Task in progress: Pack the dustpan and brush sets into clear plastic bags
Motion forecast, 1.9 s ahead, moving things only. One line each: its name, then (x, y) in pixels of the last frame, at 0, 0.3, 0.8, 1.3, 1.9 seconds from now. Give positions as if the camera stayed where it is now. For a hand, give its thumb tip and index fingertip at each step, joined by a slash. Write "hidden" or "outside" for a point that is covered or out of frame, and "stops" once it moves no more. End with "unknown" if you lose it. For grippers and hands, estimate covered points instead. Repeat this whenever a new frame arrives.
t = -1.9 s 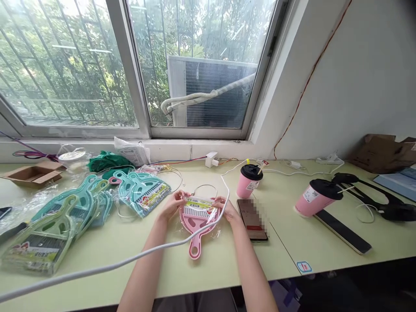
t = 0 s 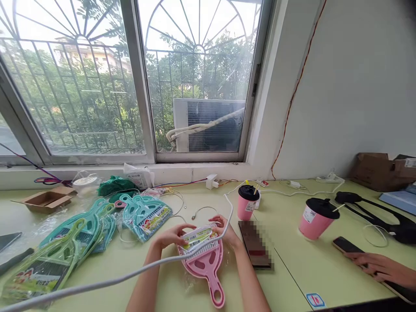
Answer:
pink dustpan and brush set in clear bag: (203, 257) (206, 263) (204, 272) (204, 258) (201, 244)
left hand: (187, 246)/(196, 228) (190, 252)/(200, 234) (198, 249)/(203, 241) (189, 243)/(193, 232) (184, 225)/(185, 220)
right hand: (210, 230)/(212, 221) (207, 234)/(207, 226) (201, 244)/(201, 233) (210, 230)/(211, 219) (216, 221)/(215, 218)

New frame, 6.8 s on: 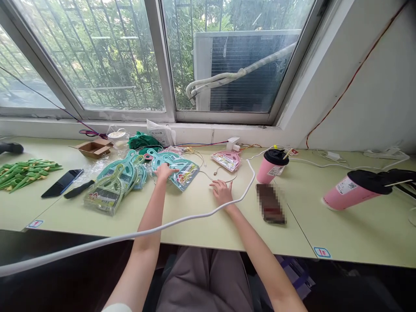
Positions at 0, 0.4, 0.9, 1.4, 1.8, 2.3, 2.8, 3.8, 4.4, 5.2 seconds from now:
teal dustpan: (179, 170) (204, 182) (209, 184) (202, 183) (199, 181) (197, 179) (205, 174) (216, 177) stops
small teal brush: (179, 169) (204, 179) (208, 182) (202, 181) (198, 180) (197, 179) (205, 172) (215, 176) stops
colorful cardboard label sleeve: (187, 175) (207, 188) (214, 188) (208, 186) (203, 184) (201, 182) (210, 179) (220, 181) stops
clear plastic bag: (182, 172) (205, 184) (211, 186) (205, 185) (201, 184) (201, 183) (207, 178) (217, 181) (194, 178) (177, 160)
left hand: (179, 171)/(170, 168) (202, 172)/(198, 168) (205, 176)/(201, 175) (198, 175)/(194, 173) (195, 174)/(191, 172) (192, 173)/(187, 170) (196, 166)/(192, 166) (204, 168)/(204, 172) (190, 165)/(188, 163) (208, 172)/(205, 167)
right hand: (214, 189)/(209, 186) (212, 187)/(209, 181) (208, 192)/(207, 192) (207, 193)/(206, 194) (206, 193)/(205, 193) (217, 187)/(214, 189) (216, 183)/(212, 186) (222, 181)/(224, 180) (225, 180)/(228, 180) (222, 180)/(224, 183)

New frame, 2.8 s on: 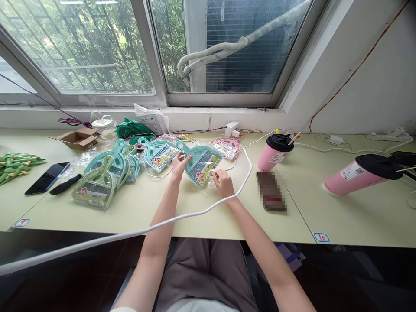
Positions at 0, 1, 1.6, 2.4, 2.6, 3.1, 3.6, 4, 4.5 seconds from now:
teal dustpan: (202, 164) (214, 167) (216, 167) (213, 167) (206, 166) (209, 179) (206, 185) (208, 185) (199, 182)
small teal brush: (202, 162) (213, 166) (215, 166) (213, 166) (205, 166) (209, 178) (207, 182) (208, 182) hidden
colorful cardboard label sleeve: (208, 170) (219, 171) (222, 172) (221, 172) (229, 170) (235, 173) (236, 169) stops
clear plastic bag: (205, 168) (216, 171) (190, 168) (169, 150) stops
left hand: (192, 156)/(188, 155) (200, 157)/(201, 161) (185, 155)/(183, 152) (205, 161)/(202, 156) (198, 159)/(196, 155) (207, 165)/(204, 171) (211, 168)/(205, 175) (210, 167)/(207, 174) (198, 166)/(197, 171)
right hand: (214, 173)/(210, 176) (221, 170)/(223, 169) (224, 169)/(227, 169) (220, 170)/(222, 173) (230, 167)/(229, 174) (233, 169)/(233, 163) (210, 174)/(213, 178) (214, 171)/(215, 180) unknown

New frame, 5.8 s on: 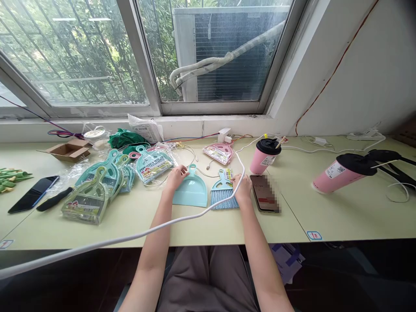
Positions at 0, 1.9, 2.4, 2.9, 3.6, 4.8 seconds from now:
teal dustpan: (191, 190) (213, 190) (214, 190) (211, 188) (200, 175) (202, 170)
small teal brush: (224, 191) (213, 187) (214, 188) (211, 186) (200, 174) (201, 169)
colorful cardboard label sleeve: (230, 175) (230, 175) (230, 175) (230, 175) (230, 178) (222, 178)
left hand: (189, 173)/(188, 172) (210, 175)/(210, 174) (211, 175)/(210, 175) (208, 173)/(206, 173) (195, 167)/(193, 168) (191, 163)/(188, 164)

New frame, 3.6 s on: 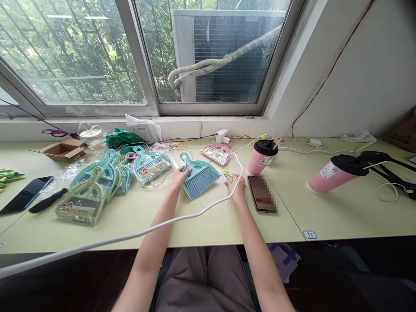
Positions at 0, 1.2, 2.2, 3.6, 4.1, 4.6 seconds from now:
teal dustpan: (199, 176) (200, 170) (214, 175) (219, 173) (223, 171) (223, 173)
small teal brush: (198, 175) (199, 170) (213, 173) (217, 171) (221, 169) (222, 171)
colorful cardboard label sleeve: (229, 179) (220, 179) (220, 179) (224, 177) (228, 176) (228, 178)
clear plastic bag: (162, 159) (162, 159) (162, 159) (162, 159) (161, 163) (194, 174)
left hand: (193, 168)/(192, 169) (189, 164)/(186, 165) (209, 173)/(203, 169) (213, 177)/(205, 164) (162, 168)/(151, 160) (199, 181)/(208, 181)
right hand: (228, 182)/(230, 175) (220, 174)/(221, 172) (220, 172)/(221, 172) (221, 174)/(222, 172) (224, 173)/(227, 172) (224, 174)/(226, 172)

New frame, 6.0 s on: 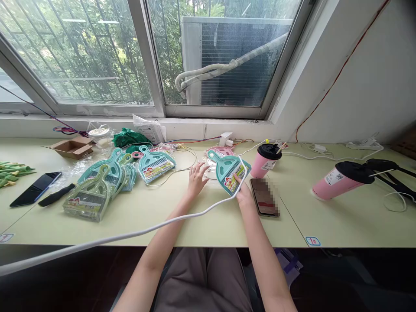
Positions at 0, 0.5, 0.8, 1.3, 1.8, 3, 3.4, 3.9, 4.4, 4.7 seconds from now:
teal dustpan: (231, 172) (224, 176) (223, 177) (225, 177) (224, 174) (213, 176) (210, 175) (212, 174) stops
small teal brush: (230, 171) (223, 174) (222, 176) (224, 175) (223, 173) (212, 174) (210, 173) (211, 173) stops
colorful cardboard label sleeve: (237, 178) (231, 180) (229, 181) (229, 181) (229, 180) (221, 180) stops
clear plastic bag: (205, 169) (193, 166) (189, 163) (192, 162) (202, 168) (195, 171) (194, 171) (196, 170) (192, 163) (192, 166)
left hand: (207, 178)/(211, 168) (196, 170)/(197, 172) (193, 169)/(194, 171) (196, 170)/(198, 169) (210, 179)/(212, 175) (187, 165)/(204, 166) (188, 165)/(201, 169) (198, 167)/(209, 168) (182, 160)/(195, 160) (192, 170)/(186, 161)
right hand: (233, 174)/(234, 172) (227, 177)/(228, 175) (225, 178)/(227, 177) (226, 176)/(228, 176) (225, 176)/(226, 175) (220, 176)/(221, 175) (218, 176)/(217, 176) (219, 176)/(217, 175) (222, 175)/(223, 172) (220, 175)/(223, 172)

